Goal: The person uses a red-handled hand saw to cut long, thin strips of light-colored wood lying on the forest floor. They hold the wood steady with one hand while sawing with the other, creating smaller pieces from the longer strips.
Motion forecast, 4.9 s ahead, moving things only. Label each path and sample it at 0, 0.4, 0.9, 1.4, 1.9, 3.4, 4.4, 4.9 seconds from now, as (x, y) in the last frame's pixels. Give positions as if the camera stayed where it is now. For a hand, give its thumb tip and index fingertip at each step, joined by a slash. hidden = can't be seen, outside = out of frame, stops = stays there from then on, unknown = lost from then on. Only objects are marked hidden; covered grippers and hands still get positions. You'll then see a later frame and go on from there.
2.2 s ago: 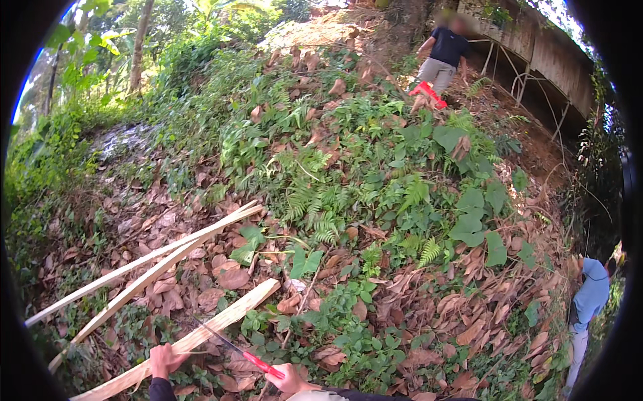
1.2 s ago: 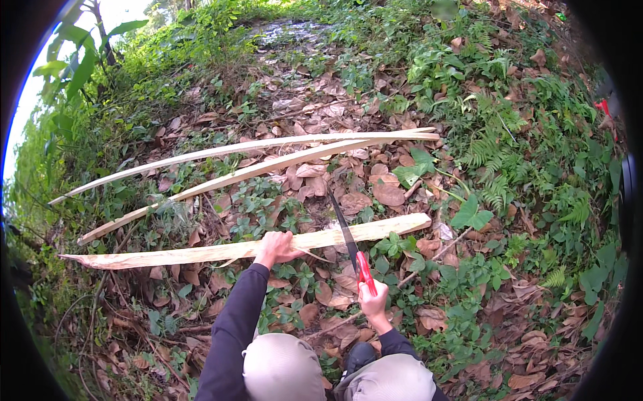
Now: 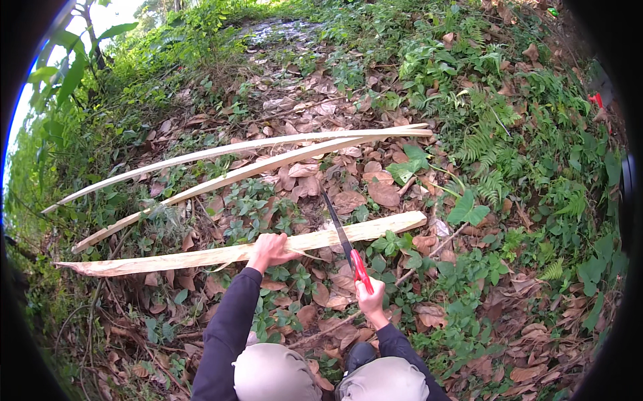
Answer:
red-handled hand saw: (349, 250) (344, 240) (353, 251) (354, 253) (342, 238) (339, 236) (340, 249) (350, 273)
wide pointed strip of pale wood: (251, 252) (252, 252) (253, 246) (258, 256) (251, 245) (250, 242) (253, 243) (252, 235)
left hand: (301, 255)/(278, 247) (293, 252)/(279, 244) (290, 246)/(278, 242) (294, 257)/(284, 252) (286, 245)/(274, 242) (283, 246)/(273, 241) (281, 245)/(271, 241) (280, 238)/(272, 234)
right hand: (357, 282)/(359, 288) (351, 272)/(353, 278) (364, 291)/(365, 298) (363, 295)/(364, 301) (351, 271)/(353, 279) (348, 271)/(350, 279) (346, 289)/(349, 296) (364, 319)/(367, 326)

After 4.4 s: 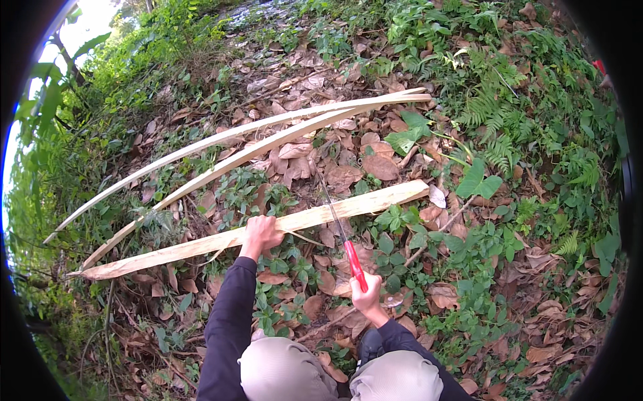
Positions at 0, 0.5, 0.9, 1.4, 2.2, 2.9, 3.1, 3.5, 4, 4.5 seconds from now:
red-handled hand saw: (342, 233) (354, 259) (385, 252) (362, 262) (355, 250) (364, 244) (362, 241) (364, 236) (359, 229) (345, 236)
wide pointed strip of pale wood: (251, 234) (249, 226) (252, 227) (249, 226) (261, 222) (263, 217) (265, 218) (265, 216) (263, 219) (261, 219)
left hand: (280, 233)/(270, 229) (279, 226)/(270, 222) (288, 223)/(270, 223) (284, 217)/(268, 219) (276, 218)/(258, 222) (272, 225)/(271, 212) (273, 224)/(270, 219) (274, 221)/(270, 222) (292, 214)/(272, 222) (290, 212)/(271, 214)
right hand: (352, 275)/(355, 282) (373, 308)/(376, 314) (393, 317)/(394, 325) (373, 311)/(377, 317) (370, 304)/(373, 310) (378, 295)/(378, 302) (378, 293)/(379, 299) (382, 288)/(384, 295) (372, 279)/(374, 285) (359, 285)/(358, 289)

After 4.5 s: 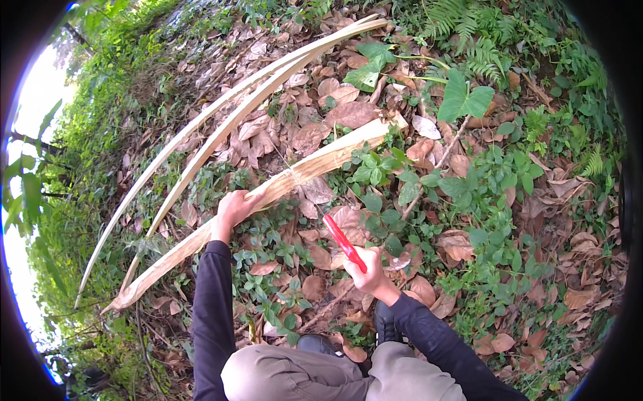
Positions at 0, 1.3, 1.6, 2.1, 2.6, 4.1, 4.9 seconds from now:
red-handled hand saw: (318, 208) (316, 204) (314, 202) (315, 205) (308, 198) (307, 197) (324, 224)
wide pointed strip of pale wood: (238, 211) (239, 221) (235, 213) (233, 215) (232, 216) (232, 238) (232, 238)
left hand: (264, 194)/(249, 202) (275, 198)/(270, 193) (280, 192)/(265, 187) (282, 193)/(265, 186) (283, 194)/(265, 187) (288, 206)/(285, 197) (307, 212)/(280, 201)
right hand: (348, 260)/(349, 264) (345, 255)/(349, 258) (342, 252)/(348, 257) (343, 250)/(348, 257) (335, 239)/(343, 247) (332, 229)/(334, 237) (348, 265)/(360, 272)

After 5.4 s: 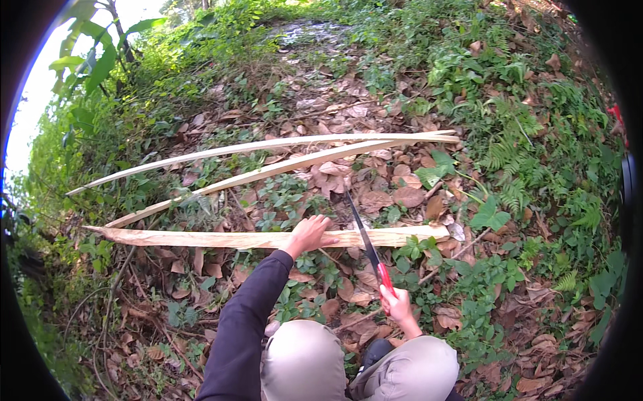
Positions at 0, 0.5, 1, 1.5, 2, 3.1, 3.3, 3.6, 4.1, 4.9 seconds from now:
red-handled hand saw: (374, 259) (376, 250) (391, 245) (376, 258) (380, 262) (375, 267) (376, 268) (374, 270) (366, 243) (360, 261)
wide pointed strip of pale wood: (273, 241) (233, 242) (208, 244) (257, 265) (270, 256) (279, 268) (277, 267) (276, 265) (264, 240) (211, 270)
left hand: (335, 240)/(323, 224) (242, 238)/(222, 237) (234, 244)/(204, 251) (259, 261)/(245, 253) (314, 258)/(284, 255) (310, 261)/(286, 267) (310, 262)/(286, 266) (309, 262)/(285, 265) (298, 247)/(268, 243) (292, 269)/(272, 260)
right hand: (383, 287)/(385, 301) (396, 281)/(401, 298) (402, 283)/(405, 300) (393, 297)/(395, 314) (393, 292)/(397, 313) (389, 296)/(389, 317) (390, 298)/(391, 321) (387, 297)/(384, 318) (378, 269)/(379, 292) (385, 279)/(391, 303)

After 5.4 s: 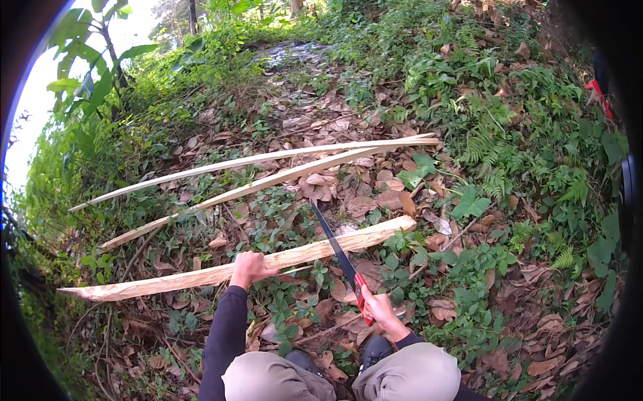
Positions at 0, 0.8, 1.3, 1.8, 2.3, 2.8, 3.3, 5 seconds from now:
red-handled hand saw: (347, 267) (371, 248) (361, 253) (358, 254) (355, 248) (354, 252) (353, 256) (371, 230)
wide pointed strip of pale wood: (249, 268) (268, 257) (202, 290) (212, 287) (263, 266) (370, 227) (241, 273) (243, 253)
left hand: (278, 272)/(258, 266) (271, 263)/(262, 256) (267, 280)/(266, 269) (293, 361)/(294, 355) (243, 288)/(244, 276) (320, 318)/(329, 305) (270, 281)/(253, 257) (264, 254)/(263, 243)
right hand: (366, 285)/(372, 307) (377, 273)/(376, 274) (385, 271)/(393, 280) (382, 274)/(389, 283) (373, 274)/(375, 280) (365, 266)/(364, 271) (366, 280)/(370, 288) (394, 226)/(397, 238)

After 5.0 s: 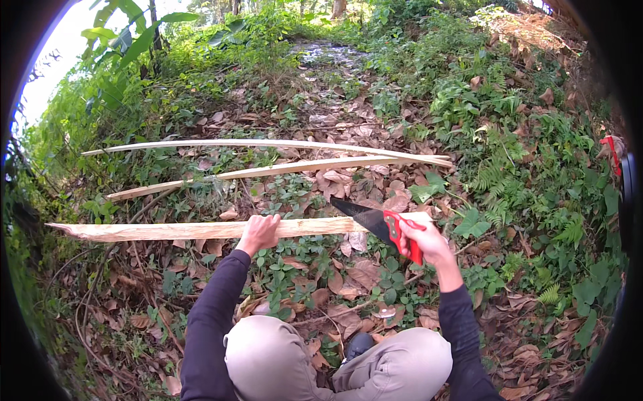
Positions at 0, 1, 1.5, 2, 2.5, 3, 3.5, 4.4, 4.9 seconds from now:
red-handled hand saw: (380, 225) (354, 236) (360, 256) (362, 256) (365, 256) (366, 261) (363, 257) (366, 255) (362, 237)
wide pointed strip of pale wood: (251, 229) (261, 238) (263, 240) (266, 235) (243, 231) (264, 242) (272, 240) stops
left hand: (272, 233)/(272, 222) (274, 244)/(266, 237) (276, 246)/(268, 240) (274, 241)/(269, 232) (296, 230)/(271, 232) (326, 231)/(308, 242) (322, 227)/(304, 236) (318, 225)/(301, 237) (323, 226)/(306, 232)
right hand: (401, 225)/(402, 236) (360, 262)/(362, 270) (364, 293)/(367, 301) (366, 290)/(369, 298) (375, 285)/(381, 293) (373, 297)/(377, 305) (368, 288)/(370, 296) (371, 287)/(374, 296) (370, 263)/(371, 271)

